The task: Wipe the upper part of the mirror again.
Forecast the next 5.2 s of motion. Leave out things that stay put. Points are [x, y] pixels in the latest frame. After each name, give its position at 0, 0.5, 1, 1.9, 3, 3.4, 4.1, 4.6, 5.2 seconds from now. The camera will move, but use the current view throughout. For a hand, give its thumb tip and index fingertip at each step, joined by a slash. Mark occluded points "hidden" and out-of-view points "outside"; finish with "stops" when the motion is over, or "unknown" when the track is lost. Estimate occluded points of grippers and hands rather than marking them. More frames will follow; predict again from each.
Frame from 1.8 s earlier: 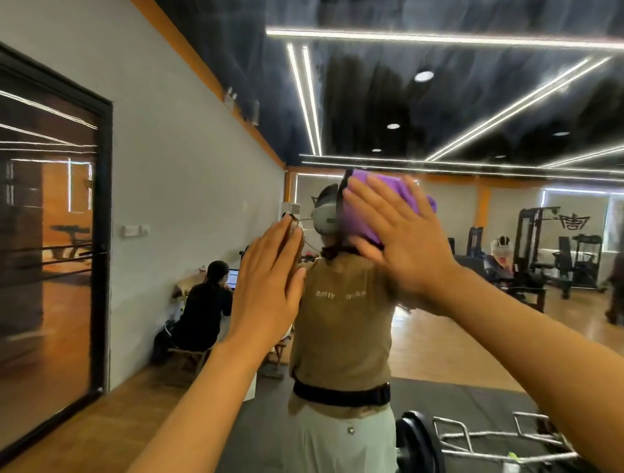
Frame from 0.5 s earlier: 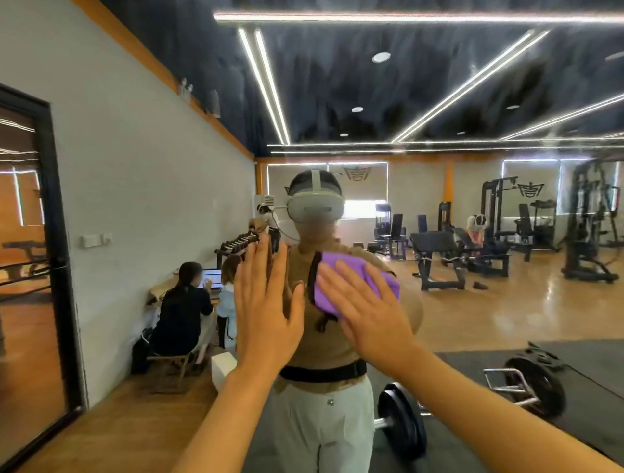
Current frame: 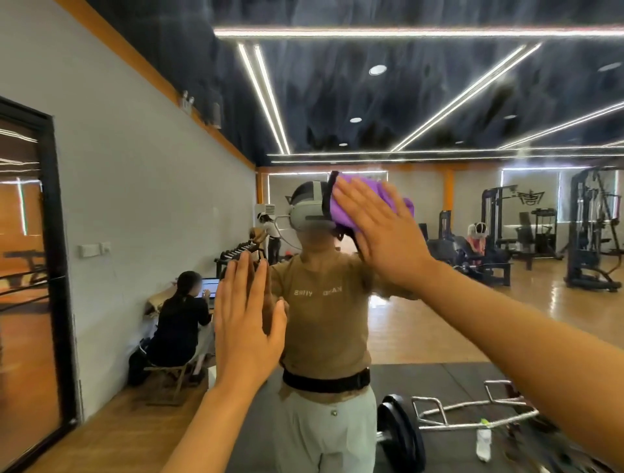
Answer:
purple cleaning cloth with black trim: [368, 203] [376, 289] [404, 166] [456, 160] [529, 110] [517, 279] [530, 209] [515, 307] [508, 356]
left hand: [280, 298]/[257, 258] [287, 298]/[260, 260] [296, 300]/[265, 262] [366, 317]/[330, 280] [397, 306]/[364, 274] [413, 310]/[377, 278] [420, 313]/[380, 276] stops
right hand: [354, 223]/[339, 186] [358, 309]/[351, 270] [387, 186]/[386, 145] [434, 180]/[433, 138] [505, 123]/[516, 83] [492, 299]/[495, 259] [502, 230]/[511, 188] [497, 328]/[483, 291] [493, 380]/[478, 341]

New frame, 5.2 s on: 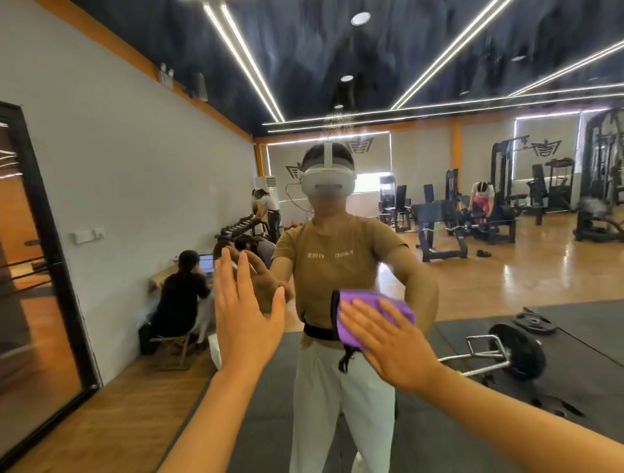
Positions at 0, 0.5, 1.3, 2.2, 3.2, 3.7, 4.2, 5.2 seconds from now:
purple cleaning cloth with black trim: [371, 319] [380, 181] [305, 224] [265, 262] [183, 187] [172, 356] [133, 186] [176, 252]
left hand: [280, 288]/[239, 252] [279, 291]/[241, 252] [250, 300]/[230, 259] [187, 323]/[168, 282] [117, 336]/[100, 299] [110, 346]/[93, 305] [107, 347]/[87, 306] [130, 365]/[96, 323]
right hand: [360, 341]/[341, 307] [347, 195]/[357, 151] [282, 244]/[273, 203] [251, 286]/[231, 247] [152, 207]/[159, 165] [174, 378]/[135, 359] [112, 210]/[101, 174] [150, 269]/[148, 233]

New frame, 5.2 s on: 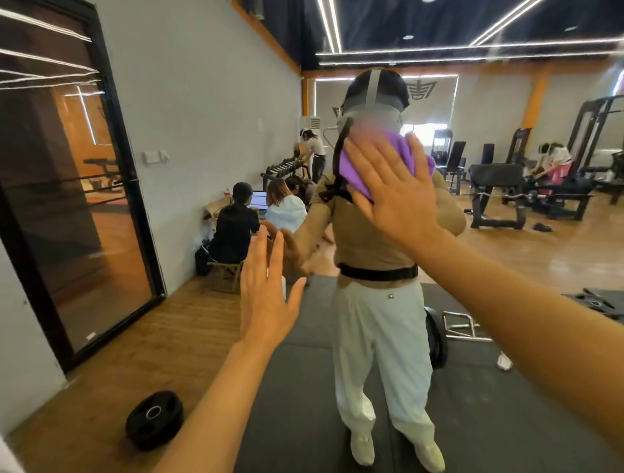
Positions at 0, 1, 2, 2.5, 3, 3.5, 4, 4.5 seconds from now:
purple cleaning cloth with black trim: [382, 163] [485, 192] [555, 241] [547, 304] [604, 257] [604, 244] [591, 255] [539, 362]
left hand: [301, 277]/[275, 231] [383, 288]/[350, 250] [441, 302]/[409, 260] [463, 307]/[440, 263] [471, 315]/[454, 268] [475, 324]/[456, 276] [470, 321]/[453, 276] [468, 366]/[443, 327]
right hand: [349, 179]/[351, 137] [455, 205]/[466, 167] [518, 259]/[530, 222] [522, 320]/[513, 289] [569, 273]/[574, 236] [566, 264]/[567, 222] [553, 273]/[567, 233] [510, 370]/[512, 341]

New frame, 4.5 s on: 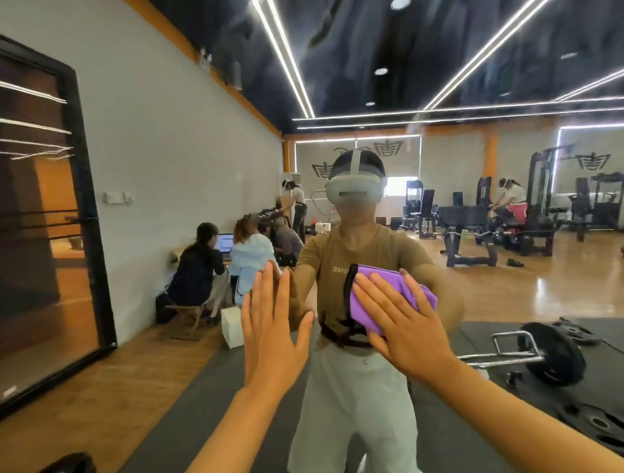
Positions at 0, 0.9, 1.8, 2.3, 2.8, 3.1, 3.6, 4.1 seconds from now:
purple cleaning cloth with black trim: [388, 300] [379, 288] [397, 256] [398, 202] [322, 333] [320, 279] [329, 200] [262, 273]
left hand: [310, 309]/[282, 268] [314, 320]/[282, 268] [302, 295]/[278, 249] [301, 303]/[277, 263] [259, 321]/[230, 282] [252, 323]/[226, 291] [239, 323]/[200, 283] [199, 323]/[178, 293]
right hand: [365, 317]/[356, 279] [350, 305]/[350, 264] [365, 273]/[373, 229] [367, 222]/[369, 174] [310, 355]/[290, 327] [307, 301]/[287, 267] [293, 218]/[300, 170] [252, 296]/[233, 262]

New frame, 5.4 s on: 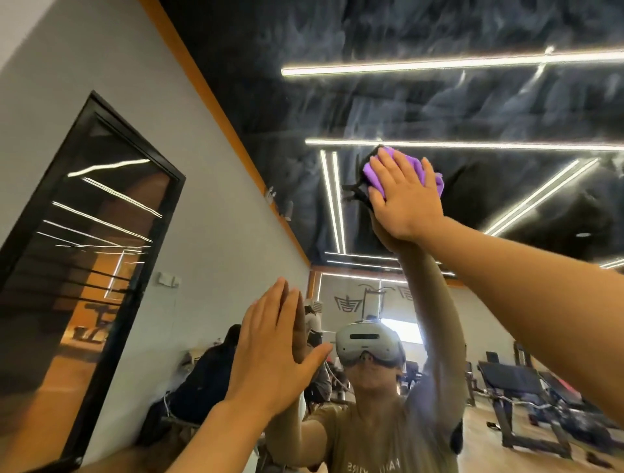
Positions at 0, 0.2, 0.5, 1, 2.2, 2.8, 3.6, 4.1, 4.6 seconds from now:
purple cleaning cloth with black trim: [402, 176] [358, 230] [331, 282] [339, 211] [374, 431] [416, 293] [521, 262] [554, 429] outside
left hand: [331, 336]/[290, 273] [313, 334]/[287, 277] [299, 336]/[282, 281] [293, 339]/[271, 280] [309, 399]/[301, 341] [337, 405]/[331, 348] [429, 414]/[407, 350] [491, 452]/[464, 382] [534, 447]/[503, 377]
right hand: [371, 186]/[372, 158] [334, 252]/[321, 220] [323, 309]/[295, 284] [315, 226]/[310, 196] outside/[338, 421] [390, 316]/[379, 276] [493, 280]/[482, 241] [551, 465]/[502, 409] [596, 307]/[572, 262]

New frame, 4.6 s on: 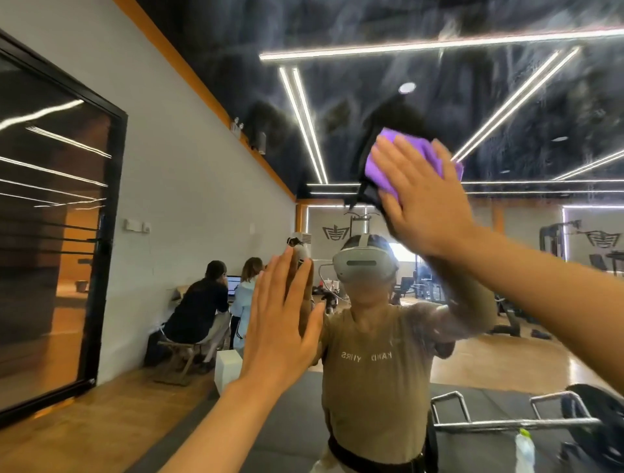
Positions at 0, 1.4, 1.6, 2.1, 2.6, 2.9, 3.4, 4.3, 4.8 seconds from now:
purple cleaning cloth with black trim: [410, 168] [442, 413] [443, 355] [414, 386] [400, 267] [389, 345] [409, 353] [392, 312] [383, 400]
left hand: [321, 304]/[304, 256] [351, 361]/[329, 306] [351, 365]/[328, 309] [339, 360]/[321, 309] [322, 370]/[307, 318] [318, 372]/[306, 319] [320, 375]/[307, 322] [316, 379]/[301, 327] [299, 389]/[285, 337]
right hand: [383, 188]/[378, 150] [417, 438]/[403, 385] [412, 374]/[411, 326] [386, 404]/[392, 356] [372, 281]/[383, 241] [363, 364]/[372, 319] [386, 368]/[383, 318] [366, 327]/[371, 283] [356, 422]/[342, 374]

